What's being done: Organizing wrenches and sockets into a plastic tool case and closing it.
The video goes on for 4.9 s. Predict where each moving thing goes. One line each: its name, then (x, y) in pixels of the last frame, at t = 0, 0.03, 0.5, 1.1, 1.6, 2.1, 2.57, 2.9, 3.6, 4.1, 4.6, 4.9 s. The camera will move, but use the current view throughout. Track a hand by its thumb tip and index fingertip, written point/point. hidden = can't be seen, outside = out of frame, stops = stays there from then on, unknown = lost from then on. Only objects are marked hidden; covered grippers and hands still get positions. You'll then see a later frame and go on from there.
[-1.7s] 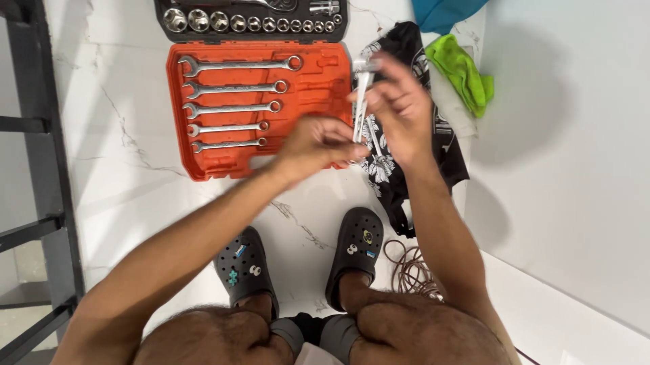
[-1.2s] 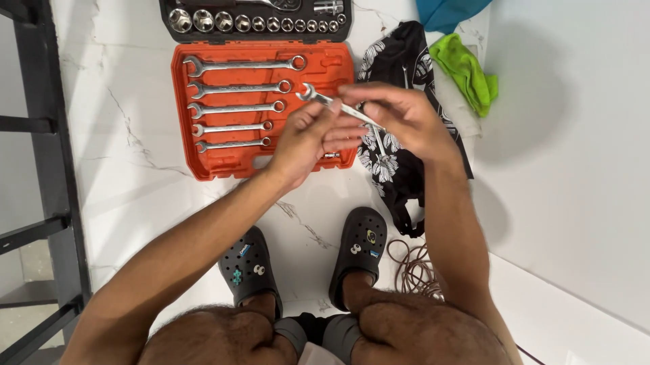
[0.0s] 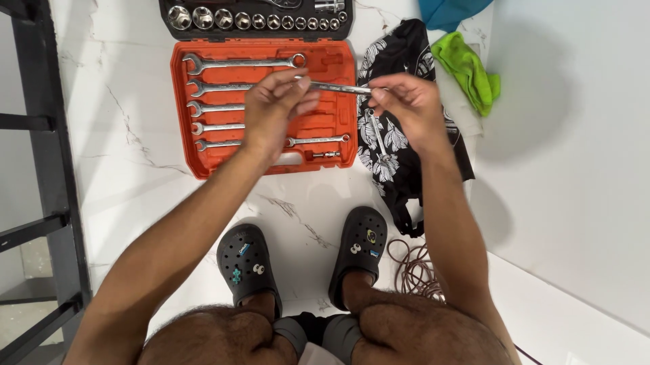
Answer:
small silver combination wrench: (340, 88) (338, 89) (321, 121) (316, 125) (316, 127) (316, 127) (319, 122) stops
small silver combination wrench: (378, 135) (378, 135) (378, 135) (378, 135) (378, 135) (378, 135) (378, 135) (378, 135) (379, 121) (380, 115) (346, 84) (342, 85)
small silver combination wrench: (410, 82) (410, 82) (410, 82) (410, 82) (410, 82) (410, 82) (410, 82) (410, 88) (326, 125) (262, 151) (264, 144) (264, 142)
left hand: (303, 82)/(307, 71) (301, 83)/(304, 72) (295, 123)/(295, 120) (292, 126)/(292, 127) (288, 124)/(292, 126) (291, 126)/(291, 127) (293, 126)/(291, 124) (321, 124)/(322, 122) (302, 111)/(311, 108) (278, 107)/(289, 104) (312, 93)/(319, 93) (306, 90)/(314, 94)
right hand: (377, 93)/(371, 84) (374, 93)/(369, 85) (345, 120)/(342, 113) (346, 124)/(341, 115) (353, 136)/(343, 121) (355, 138)/(342, 120) (374, 125)/(369, 114) (406, 112)/(412, 106) (347, 122)/(345, 125) (379, 111)/(394, 85) (380, 90)/(375, 77) (383, 88)/(371, 74)

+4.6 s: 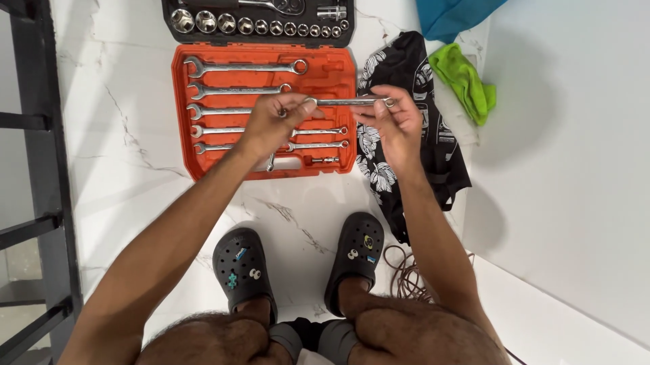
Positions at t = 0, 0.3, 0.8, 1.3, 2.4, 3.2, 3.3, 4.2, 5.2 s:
small silver combination wrench: (348, 101) (344, 101) (322, 101) (318, 120) stops
small silver combination wrench: (272, 157) (273, 154) (254, 154) hidden hidden (311, 112) (316, 109) (321, 106) (316, 113)
left hand: (312, 104)/(319, 104) (307, 101)/(314, 104) (293, 102)/(293, 108) (295, 120)/(287, 130) (287, 119)/(284, 121) (276, 79)/(302, 78) (284, 83)/(304, 78) (294, 103)/(296, 100) (287, 109)/(293, 108)
right hand: (378, 103)/(373, 90) (381, 101)/(369, 87) (348, 106)/(345, 95) (341, 124)/(339, 118) (343, 130)/(338, 119) (338, 122)/(332, 115) (343, 117)/(337, 110) (345, 104)/(344, 97) (342, 107)/(338, 107)

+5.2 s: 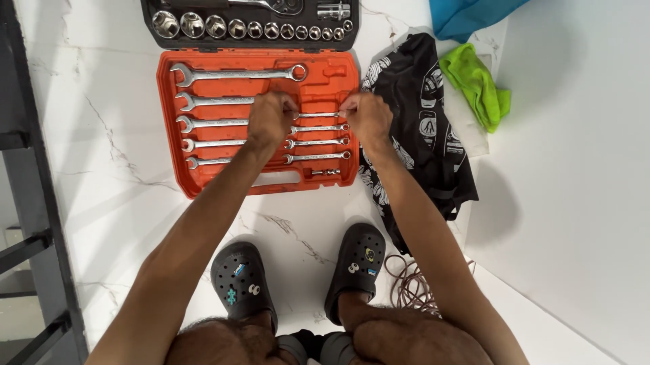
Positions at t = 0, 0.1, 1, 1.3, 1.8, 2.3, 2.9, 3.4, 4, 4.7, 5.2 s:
small silver combination wrench: (319, 115) (319, 116) (369, 116) (369, 116) (369, 116) (369, 116) (369, 116) (369, 116) (369, 116) (369, 116) hidden
orange and black plastic tool case: (256, 87) (256, 87) (261, 93) (265, 93) (296, 87) (303, 84) (305, 83) (302, 74) stops
white foam sheet: (467, 126) (467, 126) (467, 126) (467, 126) (467, 126) (467, 126) (467, 126) (542, 122) (636, 83) outside (338, 172)
black floral-print bag: (419, 138) (419, 138) (419, 138) (419, 138) (419, 138) (419, 138) (419, 138) (419, 138) (419, 138) (419, 138) (483, 95)
left hand: (288, 113)/(295, 111) (289, 111)/(293, 110) (171, 121)/(165, 84) (182, 130)/(169, 93) (244, 137)/(224, 118) (201, 51)/(198, 53) (204, 52)/(198, 48) (323, 96)/(333, 78) (494, 136)/(493, 78) (404, 42)/outside (347, 193)/(336, 143)
right hand: (346, 110)/(342, 110) (343, 111)/(344, 109) (354, 132)/(355, 115) (360, 128)/(360, 112) (399, 120)/(403, 114) (410, 153)/(410, 143) (412, 154)/(410, 146) (515, 129)/(535, 122) (503, 118)/(505, 130) (480, 107)/(499, 75) (422, 142)/(433, 119)

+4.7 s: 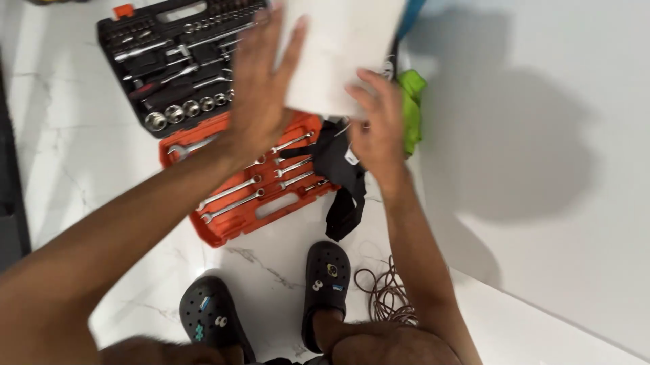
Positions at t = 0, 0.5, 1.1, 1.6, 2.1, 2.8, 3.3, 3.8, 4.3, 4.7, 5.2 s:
orange and black plastic tool case: (218, 117) (218, 117) (218, 117) (218, 117) (218, 115) (227, 109) (240, 103) (246, 98) (243, 95) (253, 104) (234, 123)
white foam sheet: (335, 51) (193, 187) (194, 186) (199, 178) (224, 128) stops
black floral-print bag: (343, 170) (388, 103) (412, 100) stops
left hand: (278, 72)/(296, 25) (278, 209)/(262, 166) (226, 202)/(215, 171) (224, 202)/(213, 170) (183, 174)/(162, 153) (172, 178)/(169, 173) (157, 124)/(158, 129) (141, 81)/(144, 87) (153, 89)/(148, 79) (178, 128)/(164, 123) (193, 194)/(178, 190)
right hand: (354, 114)/(352, 87) (349, 156)/(356, 134) (262, 184)/(255, 157) (266, 181)/(258, 154) (278, 158)/(277, 136) (329, 130)/(332, 131) (336, 139)/(339, 129) (314, 170)/(332, 175) (301, 181)/(314, 188) (338, 167)/(352, 170) (344, 140)/(353, 124)

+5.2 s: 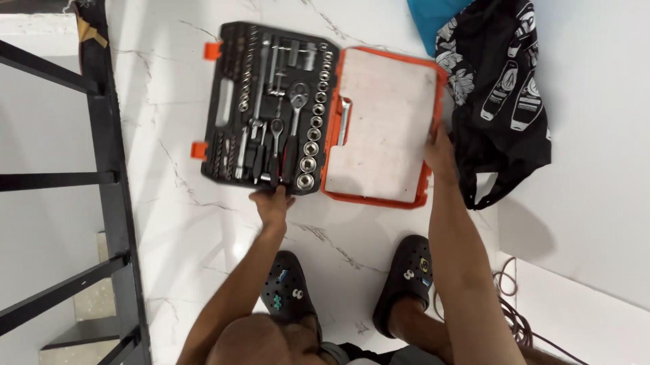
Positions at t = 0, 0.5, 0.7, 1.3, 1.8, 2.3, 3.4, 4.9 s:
orange and black plastic tool case: (323, 119) (320, 119) (319, 117) (312, 117) (309, 115) (305, 108) (299, 92) (300, 91)
white foam sheet: (384, 127) (384, 127) (384, 127) (384, 127) (384, 127) (384, 127) (255, 2) (276, 7)
left hand: (283, 186)/(267, 182) (193, 148)/(184, 145) (202, 143)/(201, 151) (208, 138)/(201, 144) (210, 149)/(214, 160) (219, 170)/(224, 183) (329, 206)/(334, 217) (234, 29)/(219, 25)
right hand: (431, 136)/(441, 119) (409, 126)/(424, 126) (408, 124)/(430, 115) (366, 118)/(385, 97) (399, 107)/(428, 87) (394, 80)/(422, 43) outside (376, 15)/(381, 1)

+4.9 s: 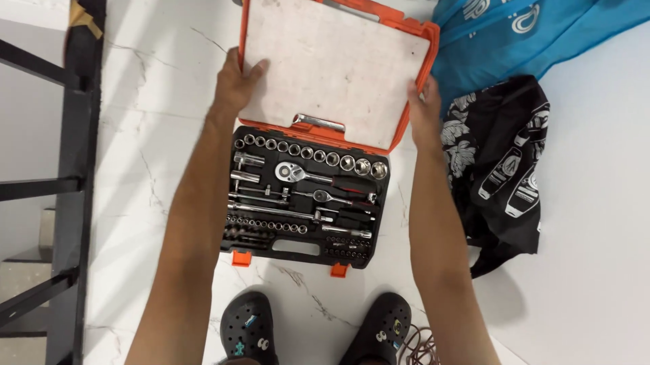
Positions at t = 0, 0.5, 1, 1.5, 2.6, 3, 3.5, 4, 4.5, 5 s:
orange and black plastic tool case: (315, 132) (312, 129) (306, 110) (314, 116) (317, 168) (312, 169) (312, 175) (310, 141) (306, 136) (307, 133)
white foam sheet: (330, 71) (328, 67) (317, 49) (322, 81) hidden hidden hidden hidden hidden hidden
left hand: (266, 62)/(249, 51) (262, 65)/(236, 32) (240, 51)/(200, 2) (240, 77)/(193, 42) (232, 179)/(224, 155) (243, 188)/(231, 171) (242, 197)/(225, 179) (257, 163)/(233, 146) (297, 231)/(310, 215) (301, 213)/(300, 189)
right hand: (409, 83)/(417, 70) (395, 87)/(423, 59) (397, 57)/(442, 25) (403, 85)/(457, 62) (408, 190)/(413, 166) (387, 191)/(398, 179) (390, 203)/(399, 187) (380, 168)/(397, 152) (318, 198)/(322, 191) (314, 199)/(324, 189)

